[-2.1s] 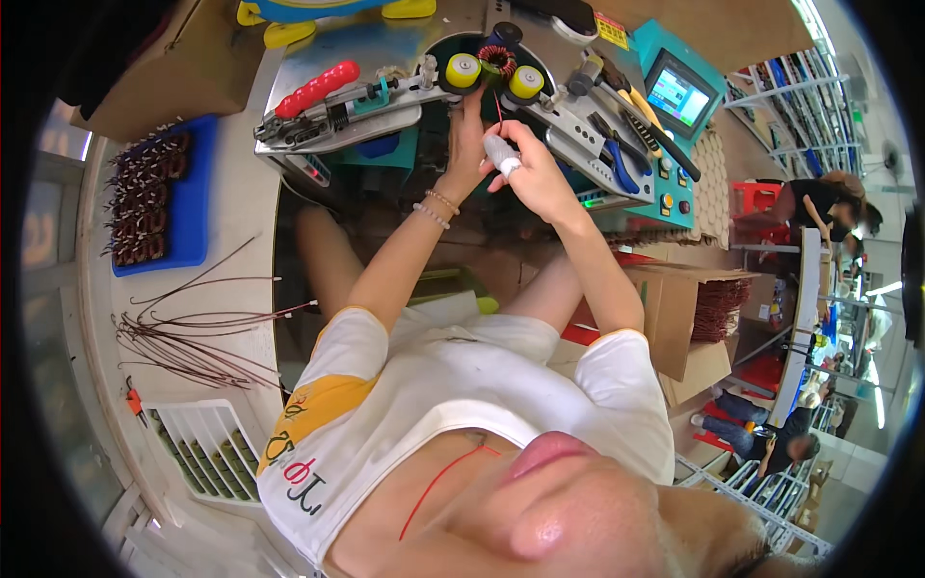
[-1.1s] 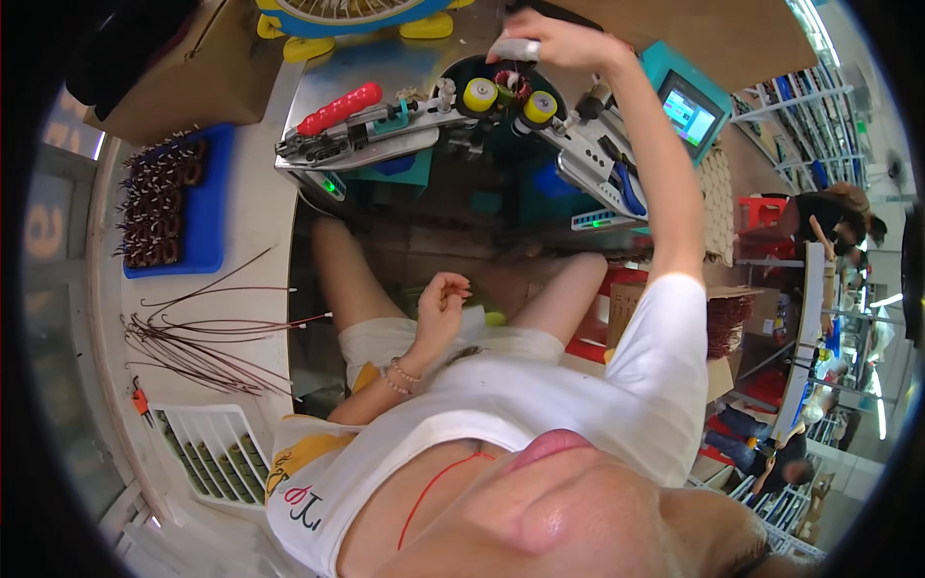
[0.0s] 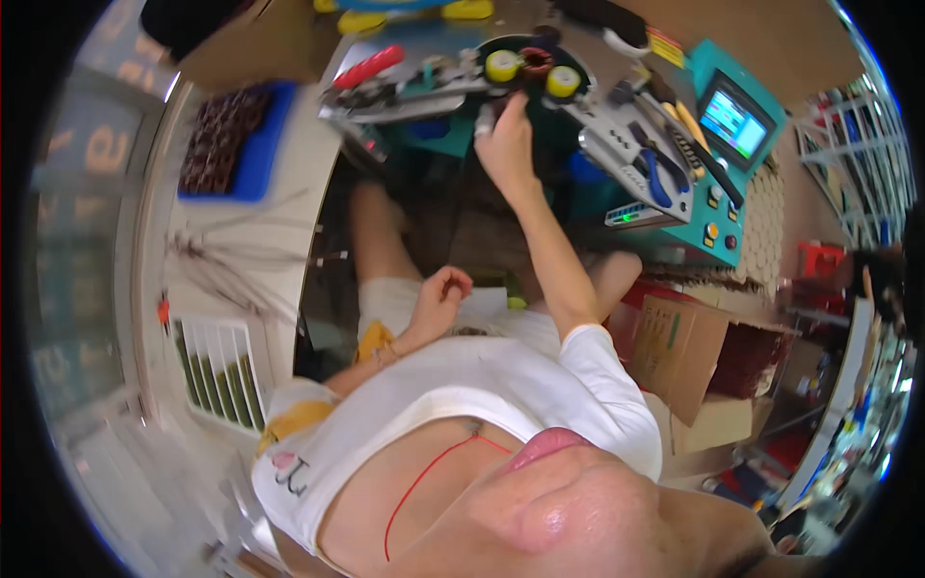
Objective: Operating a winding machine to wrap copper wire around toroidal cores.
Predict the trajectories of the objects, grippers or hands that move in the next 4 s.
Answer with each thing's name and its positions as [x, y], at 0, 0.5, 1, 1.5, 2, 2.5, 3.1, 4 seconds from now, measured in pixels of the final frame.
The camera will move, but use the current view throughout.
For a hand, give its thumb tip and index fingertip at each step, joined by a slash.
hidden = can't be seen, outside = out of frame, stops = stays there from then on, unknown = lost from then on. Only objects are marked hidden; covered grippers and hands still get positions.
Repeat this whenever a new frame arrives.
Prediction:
bundle of copper wires: [231, 275] [231, 275] [231, 275] [231, 275] [231, 275] [228, 265] [233, 256] [240, 265]
left hand: [458, 287]/[469, 282] [402, 308]/[409, 302] [340, 245]/[340, 227] [255, 252]/[250, 229] [271, 203]/[275, 189] [216, 217]/[201, 221] [231, 205]/[215, 213] [203, 231]/[207, 232]
right hand: [490, 110]/[515, 87] [510, 233]/[501, 225] [498, 272]/[492, 266] [498, 274]/[494, 267] [498, 271]/[491, 264] [500, 277]/[496, 269] [513, 291]/[502, 277] [762, 455]/[770, 441]

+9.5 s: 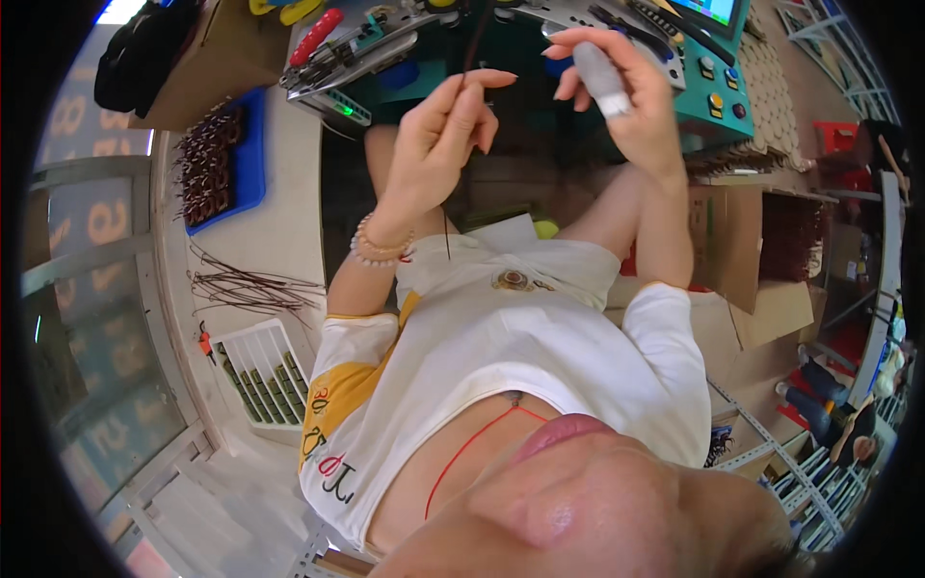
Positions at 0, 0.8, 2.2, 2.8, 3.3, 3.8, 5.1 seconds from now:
copper wire strand: [468, 65] [549, 40] hidden hidden [482, 8] [489, 16] [506, 10]
left hand: [467, 88]/[499, 79] [547, 61]/[557, 75] outside outside [498, 30]/[487, 15] [491, 31]/[493, 21] [522, 2]/[541, 11]
right hand: [589, 75]/[564, 37] [587, 43]/[569, 36] unknown

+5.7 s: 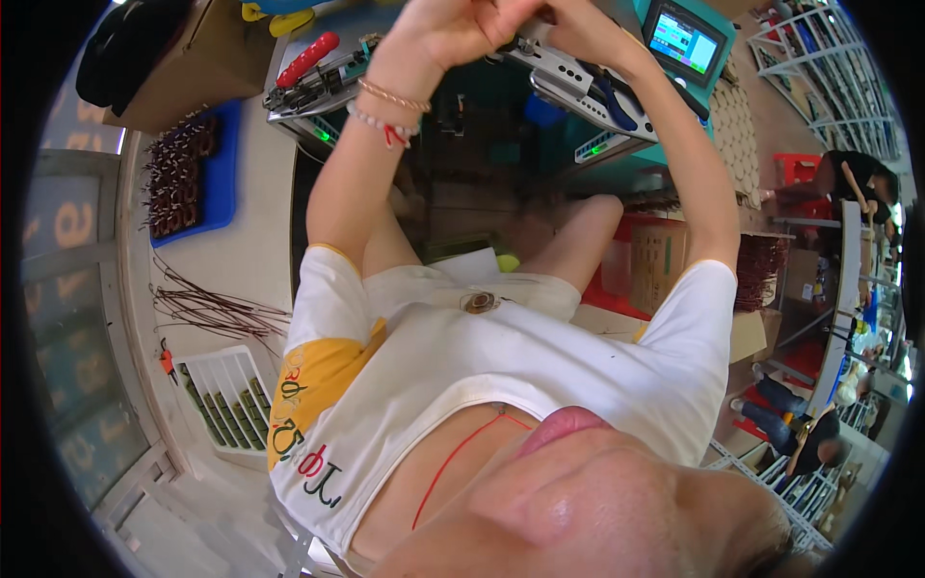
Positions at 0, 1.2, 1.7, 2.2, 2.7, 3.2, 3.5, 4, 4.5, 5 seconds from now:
copper wire strand: hidden hidden hidden outside outside outside outside [487, 21] [494, 34] [500, 46]
left hand: outside [476, 72]/[461, 63] outside [482, 37]/[448, 22] [479, 34]/[445, 17] [487, 36]/[453, 15] [488, 37]/[452, 21] [472, 44]/[446, 13] stops
right hand: [515, 15]/[500, 11] [589, 131]/[561, 106] [570, 77]/[546, 57] outside outside outside outside outside outside [549, 56]/[543, 45]

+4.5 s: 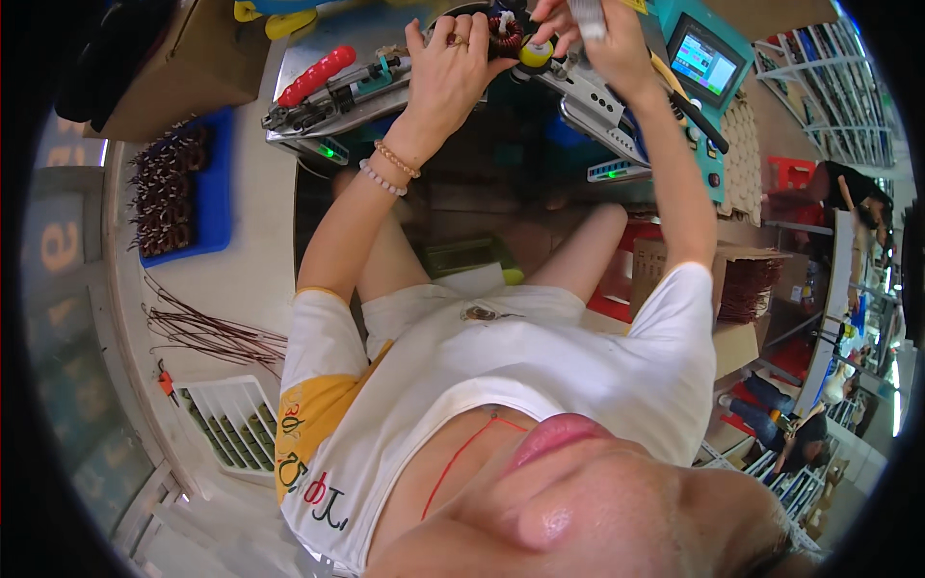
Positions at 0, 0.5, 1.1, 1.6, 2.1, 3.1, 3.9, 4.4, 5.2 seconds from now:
copper wire strand: [537, 55] [540, 68] [524, 34] [508, 6] hidden hidden hidden [511, 82] [510, 10]
left hand: [509, 60]/[484, 22] [502, 60]/[477, 20] [507, 54]/[477, 24] [514, 46]/[482, 27] [512, 84]/[487, 51] [479, 37]/[479, 19] [510, 82]/[489, 51] [532, 102]/[532, 121] [514, 49]/[479, 33]
right hand: outside/[549, 3] [591, 84]/[587, 73] outside outside [628, 36]/outside [581, 74]/[561, 29] [567, 27]/outside [634, 223]/[616, 189] outside

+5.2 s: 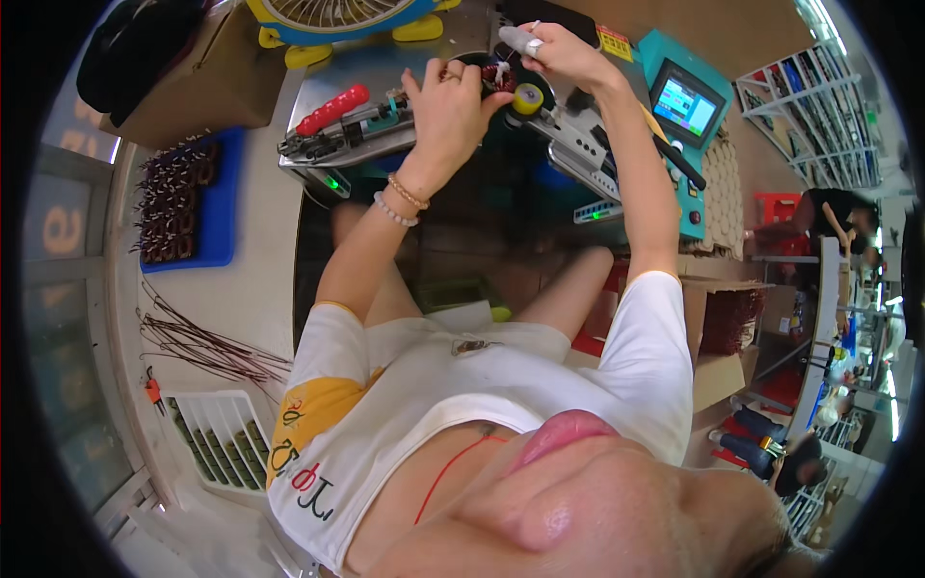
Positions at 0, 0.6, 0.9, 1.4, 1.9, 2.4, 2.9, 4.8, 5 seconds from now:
copper-wound toroidal core: [497, 78] [499, 75] [502, 72] [520, 112] [412, 191] [208, 197] hidden hidden hidden
red toggle clamp handle: [331, 110] [279, 126] [254, 136] [333, 104] stops
left hand: [508, 95]/[477, 79] [374, 48]/[346, 91] [203, 77]/[232, 114] [433, 143]/[425, 97] [370, 174]/[434, 170] [236, 193]/[210, 195] [226, 171]/[195, 176] [436, 239]/[445, 253] [436, 228]/[446, 235]
right hand: [520, 46]/[505, 46] [511, 93]/[510, 70] [509, 98]/[504, 72] [562, 99]/[502, 110] [473, 181]/[433, 198] [536, 251]/[526, 257] [524, 264]/[516, 268] [691, 212]/[694, 205] [679, 210]/[683, 204]

